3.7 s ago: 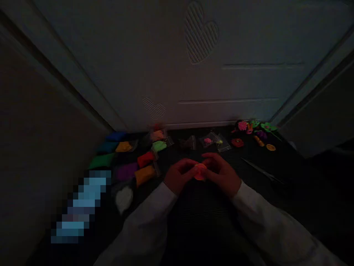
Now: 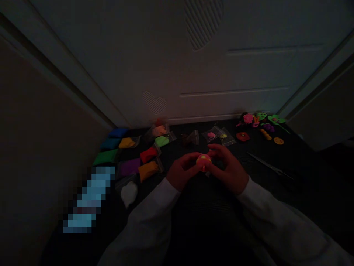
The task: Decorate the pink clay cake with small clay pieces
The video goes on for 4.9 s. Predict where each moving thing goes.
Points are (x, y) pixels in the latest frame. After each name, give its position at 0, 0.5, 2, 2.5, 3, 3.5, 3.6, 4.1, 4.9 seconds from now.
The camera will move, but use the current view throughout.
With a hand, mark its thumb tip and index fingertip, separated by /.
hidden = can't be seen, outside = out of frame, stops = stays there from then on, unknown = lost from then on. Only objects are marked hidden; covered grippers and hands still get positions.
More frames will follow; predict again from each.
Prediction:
pink clay cake with candle: (204, 163) (208, 156) (201, 165) (201, 166) (200, 168) (199, 166) (199, 164) (206, 158) (222, 122)
left hand: (204, 165)/(203, 156) (203, 170)/(195, 144) (201, 162)/(194, 148) (203, 164)/(197, 150) (202, 164)/(197, 151) (198, 160)/(196, 154) (196, 158)/(196, 152) (199, 160)/(198, 151) (194, 124)/(195, 106)
right hand: (205, 164)/(208, 146) (211, 153)/(209, 149) (204, 166)/(206, 148) (203, 168)/(205, 148) (202, 170)/(204, 150) (200, 176)/(199, 149) (200, 174)/(200, 149) (206, 166)/(207, 145) (229, 135)/(220, 90)

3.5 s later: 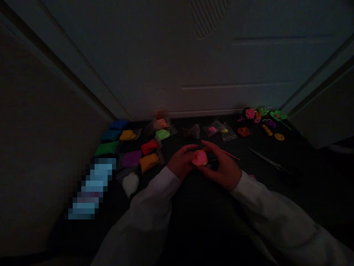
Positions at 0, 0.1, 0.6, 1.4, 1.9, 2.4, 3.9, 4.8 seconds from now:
pink clay cake with candle: (200, 158) (200, 157) (207, 150) (228, 110) (212, 122) (218, 112) (215, 113) (213, 117)
left hand: (199, 153)/(197, 146) (197, 150)/(197, 145) (200, 152)/(199, 143) (199, 110)/(200, 92) (206, 138)/(209, 106) (216, 127)/(216, 97) (227, 134)/(218, 86) (231, 143)/(223, 92)
right hand: (200, 168)/(200, 142) (201, 166)/(201, 141) (207, 158)/(208, 138) (235, 121)/(226, 78) (214, 138)/(216, 86) (219, 133)/(227, 75) (228, 120)/(215, 83) (228, 115)/(207, 84)

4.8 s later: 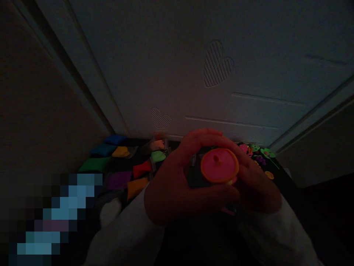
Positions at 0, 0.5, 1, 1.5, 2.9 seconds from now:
pink clay cake with candle: (220, 167) (220, 170) (220, 172) (220, 171) (213, 156)
left hand: (236, 198)/(230, 148) (232, 204)/(230, 151) (233, 208)/(231, 155) (229, 196)/(231, 154) (213, 165)/(214, 145)
right hand: (234, 169)/(215, 134) (236, 167)/(226, 142) (234, 164)/(218, 148) (230, 158)/(206, 153) (218, 169)/(226, 137)

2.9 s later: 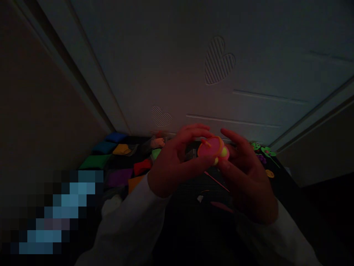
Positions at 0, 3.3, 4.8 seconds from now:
pink clay cake with candle: (213, 151) (217, 147) (220, 151)
left hand: (213, 159)/(214, 140) (218, 163)/(210, 116) (225, 168)/(213, 115)
right hand: (218, 163)/(226, 132) (227, 154)/(228, 131) (234, 149)/(228, 146)

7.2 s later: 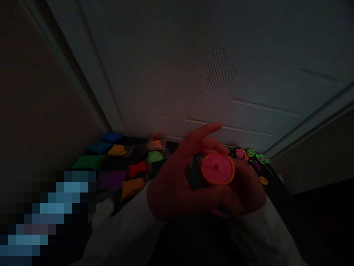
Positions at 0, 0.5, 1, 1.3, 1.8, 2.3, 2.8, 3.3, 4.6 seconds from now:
pink clay cake with candle: (218, 169) (219, 172) (222, 172) (224, 173) (219, 163) (222, 163) (220, 164) (218, 164) (223, 162)
left hand: (228, 196)/(221, 128) (226, 200)/(221, 126) (225, 198)/(221, 127) (226, 200)/(224, 133) (221, 192)/(212, 124) (222, 189)/(218, 127) (223, 191)/(212, 124) (225, 191)/(212, 124) (214, 168)/(199, 116)

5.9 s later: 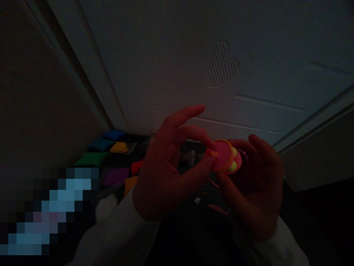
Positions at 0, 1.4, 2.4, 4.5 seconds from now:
left hand: (215, 166)/(204, 109) (212, 157)/(200, 106) (211, 160)/(199, 106) unknown
right hand: (219, 178)/(255, 139) (218, 180)/(250, 139) (230, 167)/(222, 139) (234, 158)/(223, 143)

